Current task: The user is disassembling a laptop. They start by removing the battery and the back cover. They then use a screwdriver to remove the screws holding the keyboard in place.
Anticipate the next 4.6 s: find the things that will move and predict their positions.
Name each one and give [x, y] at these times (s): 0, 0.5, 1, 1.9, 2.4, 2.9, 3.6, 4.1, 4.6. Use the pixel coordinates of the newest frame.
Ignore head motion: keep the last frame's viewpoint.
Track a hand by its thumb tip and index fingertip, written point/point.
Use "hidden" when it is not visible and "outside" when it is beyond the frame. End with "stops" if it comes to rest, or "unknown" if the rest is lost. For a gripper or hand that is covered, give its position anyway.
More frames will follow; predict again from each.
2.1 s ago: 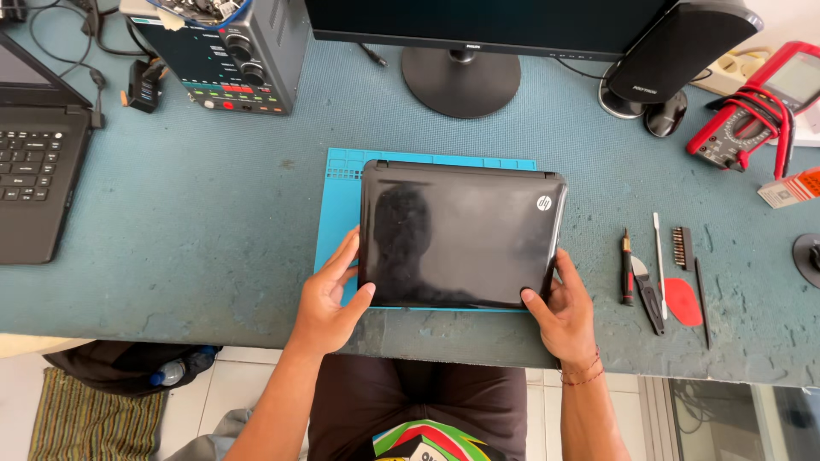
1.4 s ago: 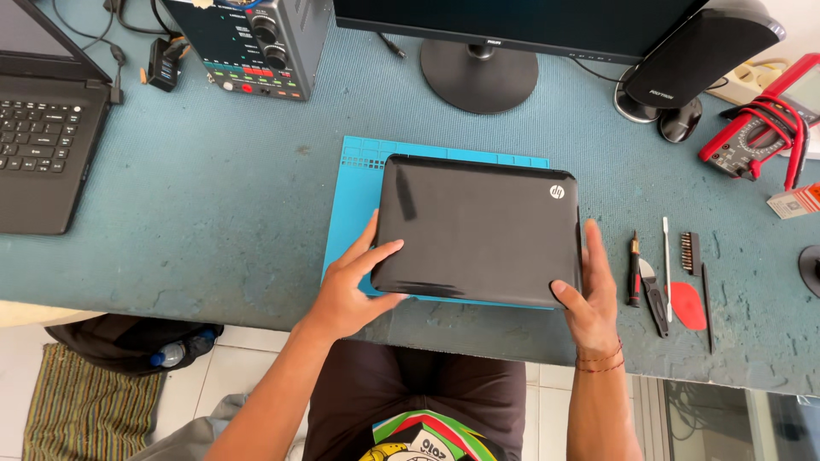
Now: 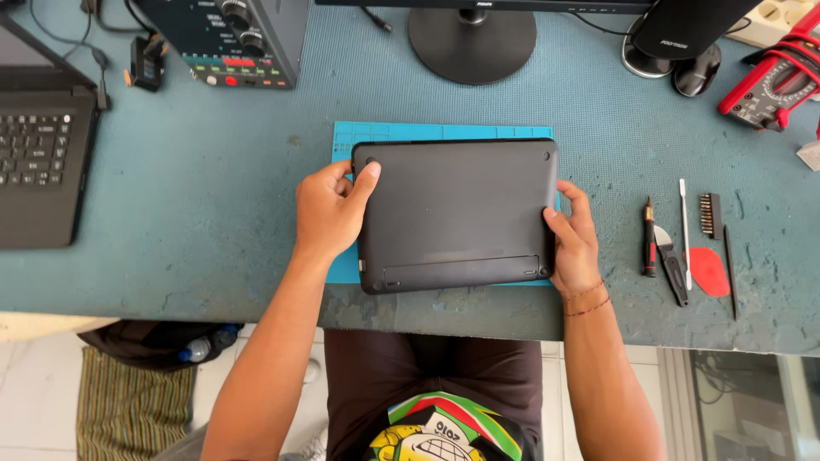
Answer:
small black HP laptop: [456, 215] [454, 216] [456, 207] [455, 198] [449, 202] stops
long black laptop battery: [461, 273] [463, 266] [459, 266] [451, 256] stops
left hand: [369, 171]/[364, 172] [366, 162]/[366, 174] [368, 159]/[366, 163] [404, 196]/[356, 153] [404, 197]/[359, 157] [397, 201]/[360, 158] [372, 249]/[359, 191] [370, 248]/[358, 191] [382, 252]/[360, 191]
right hand: [554, 212]/[557, 189] [553, 218]/[549, 188] [550, 219]/[555, 181] [540, 218]/[556, 186] [533, 213]/[543, 191] [551, 225]/[545, 192] [534, 250]/[542, 196] [521, 256]/[542, 193] [520, 257]/[540, 196]

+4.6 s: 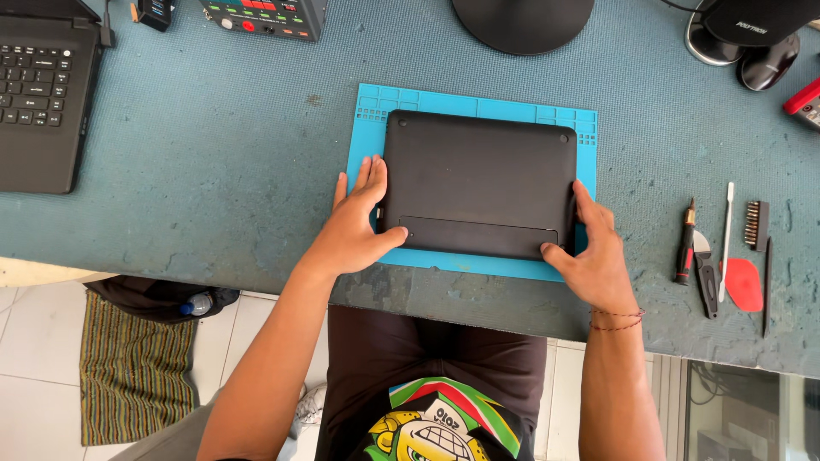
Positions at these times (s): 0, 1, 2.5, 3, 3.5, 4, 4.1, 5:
right hand: [549, 251]/[579, 188] [552, 252]/[578, 186] [540, 258]/[548, 247] [542, 255]/[546, 248] [539, 256]/[547, 248] [544, 256]/[549, 247] [549, 253]/[557, 235] [565, 244]/[572, 230]

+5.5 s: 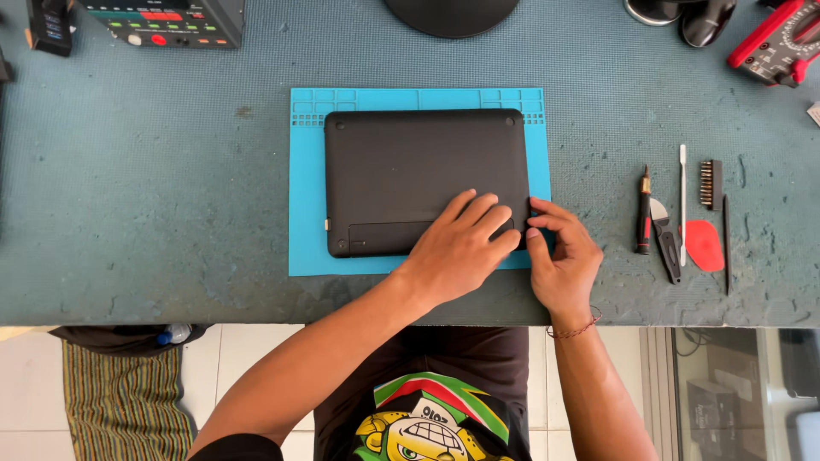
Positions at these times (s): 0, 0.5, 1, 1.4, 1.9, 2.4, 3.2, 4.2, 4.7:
thin metal spudger: [683, 205] [683, 205] [683, 205] [683, 205] [683, 205] [683, 205] [621, 196] [591, 222] [566, 220]
left hand: [503, 245]/[509, 236] [503, 232]/[513, 234] [508, 239]/[509, 236] [510, 237]/[510, 230] [481, 255]/[496, 226] [477, 249]/[482, 214] [493, 258]/[489, 219] [504, 247]/[504, 231] [505, 245]/[504, 240]
right hand: [533, 228]/[531, 224] [529, 228]/[529, 224] [533, 232]/[522, 222] [533, 238]/[530, 229] [502, 251]/[511, 237] [667, 201]/[675, 203] [633, 221]/[614, 209] [560, 220]/[549, 220] [536, 212]/[539, 216]

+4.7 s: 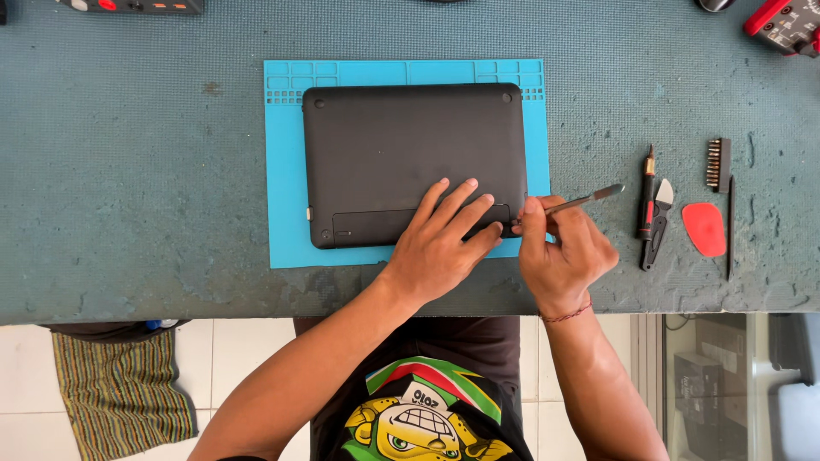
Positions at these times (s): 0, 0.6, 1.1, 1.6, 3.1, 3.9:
thin metal spudger: [566, 206] [602, 215] [500, 186] [335, 188] [493, 131] [315, 195]
left hand: [499, 232]/[499, 227] [500, 236]/[497, 229] [403, 246]/[380, 200] [355, 247]/[328, 206] [355, 247]/[337, 215] [349, 245]/[322, 239]
right hand: [534, 197]/[537, 202] [564, 203]/[552, 219] [472, 194]/[455, 204] [314, 206]/[318, 217] [471, 147]/[455, 158] [305, 222]/[310, 227]

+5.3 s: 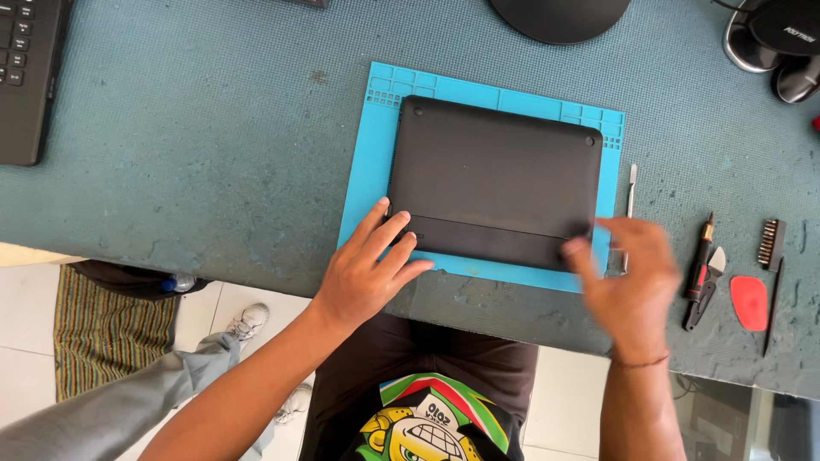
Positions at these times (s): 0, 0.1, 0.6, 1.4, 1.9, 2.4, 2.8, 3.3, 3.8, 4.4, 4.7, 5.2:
long black laptop battery: [487, 243] [487, 243] [487, 243] [527, 251] [531, 253] [489, 251] [490, 252] [491, 256] [502, 293] [491, 281] [491, 286] [474, 314]
left hand: [433, 260]/[411, 242] [426, 248]/[416, 239] [427, 248]/[416, 241] [428, 250]/[416, 240] [427, 254]/[413, 246] [430, 254]/[414, 244] [436, 256]/[432, 219] [436, 264]/[431, 226] [437, 297]/[433, 263] [425, 286]/[410, 235] [440, 292]/[435, 235] [428, 320]/[393, 291]
right hand: [571, 240]/[595, 223] [521, 269]/[554, 235] [488, 259]/[544, 235] [439, 253]/[451, 222] [447, 262]/[452, 227] [539, 271]/[571, 245] [539, 273]/[570, 245] [537, 278]/[569, 251] [540, 318]/[576, 291] [538, 292]/[563, 275] [536, 312]/[561, 281] [568, 330]/[526, 307]

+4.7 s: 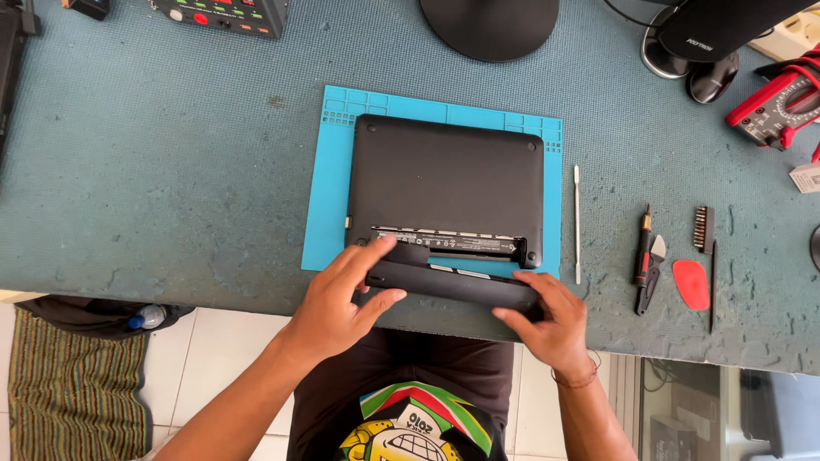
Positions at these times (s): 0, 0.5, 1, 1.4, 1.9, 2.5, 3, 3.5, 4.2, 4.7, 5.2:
long black laptop battery: [448, 283] [433, 310] [446, 279] [446, 272] [421, 250] [227, 167] [237, 167] [244, 166] stops
left hand: [401, 294]/[391, 239] [391, 321]/[356, 296] [390, 287]/[385, 255] [402, 295]/[384, 259] [376, 277]/[373, 263] [194, 211]/[189, 213] [209, 204]/[203, 207] [219, 205]/[207, 212] [357, 231]/[354, 190] [335, 219]/[342, 187] [358, 231]/[348, 194]
right hand: [497, 308]/[516, 276] [521, 318]/[487, 303] [511, 284]/[505, 276] [517, 272]/[535, 256] [490, 240]/[504, 212] [569, 219]/[580, 207] [542, 228]/[556, 216] [544, 227]/[542, 216] [561, 234]/[541, 219] [568, 239]/[542, 220] [556, 240]/[542, 222]

